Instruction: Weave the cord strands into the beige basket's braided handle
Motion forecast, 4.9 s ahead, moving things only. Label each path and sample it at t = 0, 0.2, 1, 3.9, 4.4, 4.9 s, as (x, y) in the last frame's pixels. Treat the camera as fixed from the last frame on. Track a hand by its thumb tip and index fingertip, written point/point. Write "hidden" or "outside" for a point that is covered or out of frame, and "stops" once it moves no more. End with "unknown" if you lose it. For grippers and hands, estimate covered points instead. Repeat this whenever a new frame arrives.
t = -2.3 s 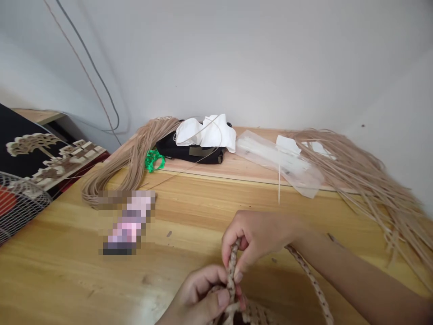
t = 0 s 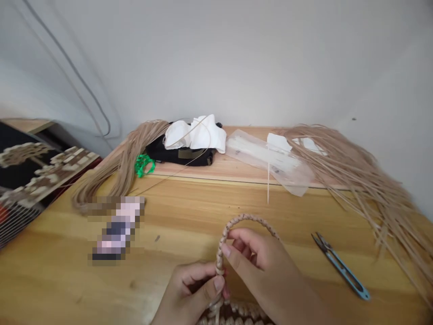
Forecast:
beige woven basket with braided handle: (237, 315) outside outside outside (190, 312) outside
left hand: (226, 277)/(228, 293) (245, 298)/(249, 319) (212, 305)/(220, 307) (203, 292)/(215, 300) (197, 288)/(215, 288) (201, 295)/(208, 296)
right hand: (226, 251)/(225, 262) (228, 276)/(231, 283) (207, 298)/(213, 288) unknown

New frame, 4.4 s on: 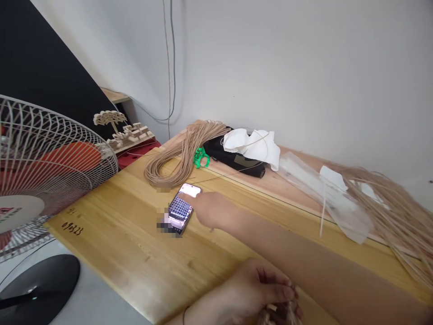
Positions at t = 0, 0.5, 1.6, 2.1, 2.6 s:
beige woven basket with braided handle: (281, 315) outside outside outside outside
left hand: (301, 297)/(300, 303) (315, 306)/(306, 308) outside outside outside

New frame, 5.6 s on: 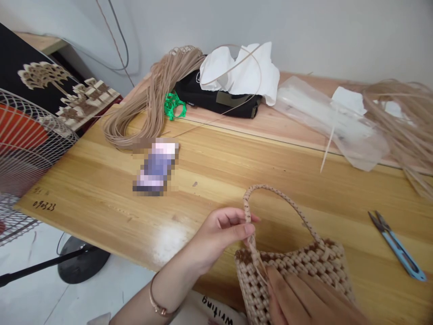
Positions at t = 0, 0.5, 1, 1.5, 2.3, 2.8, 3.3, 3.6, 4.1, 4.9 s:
beige woven basket with braided handle: (291, 278) (292, 279) (304, 293) (297, 283) (298, 282) (285, 285) (293, 296) (283, 294) (296, 296) (283, 295)
left hand: (259, 229)/(258, 221) (263, 245)/(258, 248) (269, 238)/(263, 244) (260, 214)/(258, 223) (262, 212)/(260, 222) (267, 211)/(264, 224) (272, 216)/(268, 230) (271, 218)/(269, 231) (276, 220)/(270, 229) (287, 227)/(274, 236)

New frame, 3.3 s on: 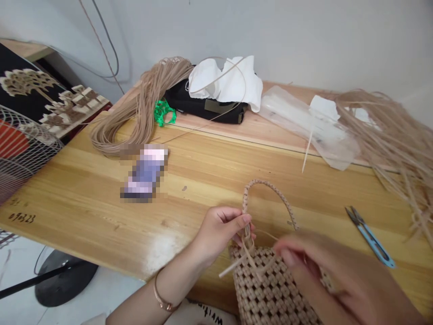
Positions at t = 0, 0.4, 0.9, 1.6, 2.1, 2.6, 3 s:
left hand: (256, 215)/(253, 229) (255, 217)/(254, 229) (259, 218)/(255, 228) (269, 225)/(258, 234) (270, 225)/(258, 234) (267, 231)/(263, 240) (265, 232)/(258, 237)
right hand: (284, 260)/(270, 261) (266, 251)/(246, 247) (290, 253)/(278, 269) (252, 233)/(256, 244) (274, 249)/(269, 258) (267, 296)/outside (263, 238)/(254, 242)

